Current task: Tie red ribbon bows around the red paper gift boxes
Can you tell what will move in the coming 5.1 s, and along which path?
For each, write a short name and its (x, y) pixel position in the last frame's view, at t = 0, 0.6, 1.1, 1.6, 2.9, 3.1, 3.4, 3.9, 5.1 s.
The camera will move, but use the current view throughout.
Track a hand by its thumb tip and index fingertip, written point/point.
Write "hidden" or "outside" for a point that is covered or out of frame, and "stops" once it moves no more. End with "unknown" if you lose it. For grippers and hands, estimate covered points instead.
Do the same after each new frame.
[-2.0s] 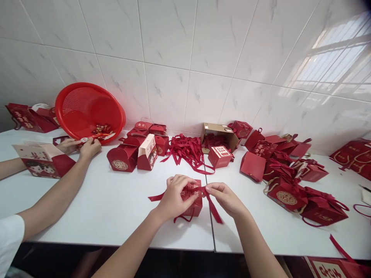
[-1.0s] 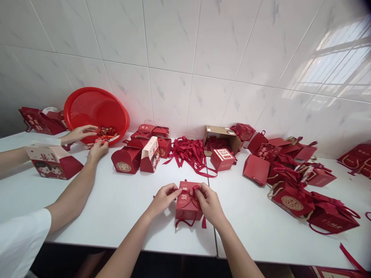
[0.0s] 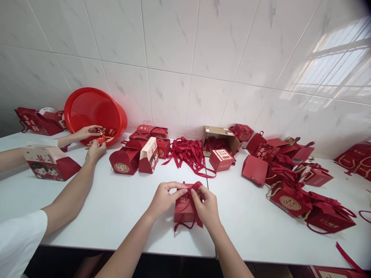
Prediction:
red gift box with cream label and cord handle: (186, 207) (186, 207) (187, 210) (187, 210) (189, 214) (189, 214) (189, 215) (190, 214) (194, 211)
red bow ribbon: (191, 190) (189, 194) (189, 194) (191, 194) (186, 202) (186, 202) (188, 203) (192, 200) (194, 201)
left hand: (187, 190)/(188, 192) (183, 194)/(187, 194) (185, 192)/(188, 192) (187, 195)/(189, 196) (181, 196)/(188, 199) (183, 198)/(186, 201) (188, 201)/(187, 202) (193, 198)/(186, 202) (193, 200)/(191, 205)
right hand: (192, 190)/(195, 197) (190, 195)/(188, 194) (191, 194)/(187, 199) (195, 197)/(190, 198) (194, 209)/(183, 206) (196, 208)/(183, 208) (197, 207)/(183, 209) (199, 201)/(195, 201) (201, 199)/(196, 195)

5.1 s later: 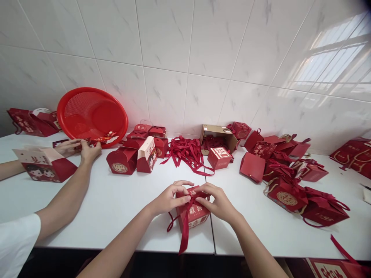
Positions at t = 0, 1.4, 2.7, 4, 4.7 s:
red gift box with cream label and cord handle: (192, 208) (191, 208) (191, 209) (264, 150) (264, 150)
red gift box with double-happiness label: (219, 158) (219, 158) (219, 158) (217, 158) (265, 137)
left hand: (191, 198)/(189, 203) (194, 198)/(190, 199) (184, 182)/(188, 189) (180, 190)/(180, 182) (180, 190)/(181, 182)
right hand: (198, 197)/(194, 193) (203, 189)/(205, 188) (195, 197)/(192, 198) (215, 160)/(222, 150) (240, 151)/(239, 141)

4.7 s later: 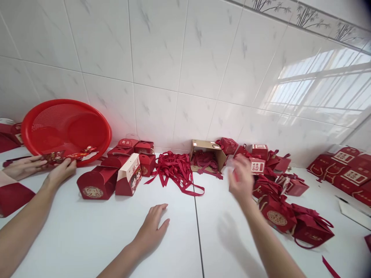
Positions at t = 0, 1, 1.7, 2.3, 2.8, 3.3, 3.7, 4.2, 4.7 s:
gift box with cartoon couple: (129, 175) (148, 188) (162, 181) (169, 188) (172, 192) (171, 192) stops
left hand: (167, 218)/(169, 207) (151, 167)/(152, 164) (169, 161)/(162, 164) unknown
right hand: (230, 170)/(229, 161) (185, 189)/(186, 178) (201, 160)/(196, 165) (217, 175)/(220, 173) (214, 164)/(213, 160) (203, 154)/(205, 152) (202, 154)/(204, 153) (202, 153)/(204, 152) (203, 152)/(203, 148)

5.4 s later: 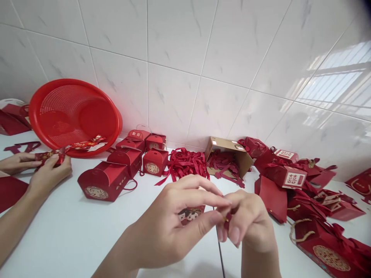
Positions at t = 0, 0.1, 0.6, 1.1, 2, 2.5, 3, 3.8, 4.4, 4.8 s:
gift box with cartoon couple: (191, 214) (191, 214) (191, 214) (190, 206) (217, 192) (213, 199) (216, 206) (212, 207) (230, 221) (239, 212)
short red ribbon with gold fastener: (227, 219) (225, 224) (225, 232) (234, 265) (248, 206) (227, 191) (234, 187) (230, 194) (283, 199) (289, 226)
left hand: (217, 217)/(237, 209) (215, 227)/(238, 224) (213, 228)/(219, 237) (189, 206)/(188, 184) (204, 175)/(201, 178) (204, 177)/(204, 179) (214, 187)/(213, 189) (215, 192)/(198, 195) (227, 210)/(230, 210) (229, 224)/(248, 234)
right hand: (234, 229)/(237, 244) (233, 232)/(228, 252) (226, 242)/(208, 255) (236, 254)/(216, 275) (244, 203)/(247, 208) (226, 189)/(225, 189) (229, 185)/(234, 182) (231, 204)/(232, 190) (301, 193)/(325, 188) (283, 203)/(298, 195)

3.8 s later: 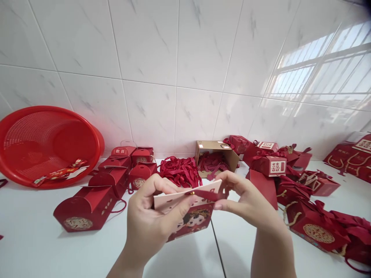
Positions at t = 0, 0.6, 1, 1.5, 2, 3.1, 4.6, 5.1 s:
gift box with cartoon couple: (188, 212) (208, 222) (210, 211) (198, 208) (196, 211) (197, 214) (251, 171) hidden
short red ribbon with gold fastener: (208, 195) (249, 190) (252, 213) (237, 220) (236, 222) (230, 242) hidden hidden
left hand: (191, 196)/(175, 203) (207, 211)/(208, 211) (208, 225)/(218, 230) (207, 224)/(213, 232) (206, 223)/(213, 230) (201, 218)/(211, 230) (177, 195)/(169, 171) (178, 193)/(175, 173)
right hand: (211, 205)/(213, 191) (262, 182)/(278, 173) (249, 194)/(255, 184) (226, 209)/(226, 207) (225, 214)/(220, 213) (224, 227)/(216, 240) (259, 168)/(259, 169) unknown

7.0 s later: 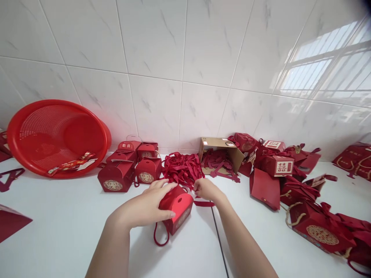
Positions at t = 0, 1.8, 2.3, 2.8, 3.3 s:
red gift box with round gold emblem: (176, 209) (179, 214) (184, 216) stops
long red ribbon: hidden (261, 260) (211, 226) (208, 226) (213, 230)
left hand: (173, 212)/(177, 184) (177, 203)/(175, 207) (190, 203)/(188, 208) (183, 198)/(186, 206) (185, 190)/(184, 180)
right hand: (197, 193)/(194, 193) (248, 201)/(251, 212) (196, 200)/(200, 206) (192, 200)/(198, 206) (208, 190)/(209, 191)

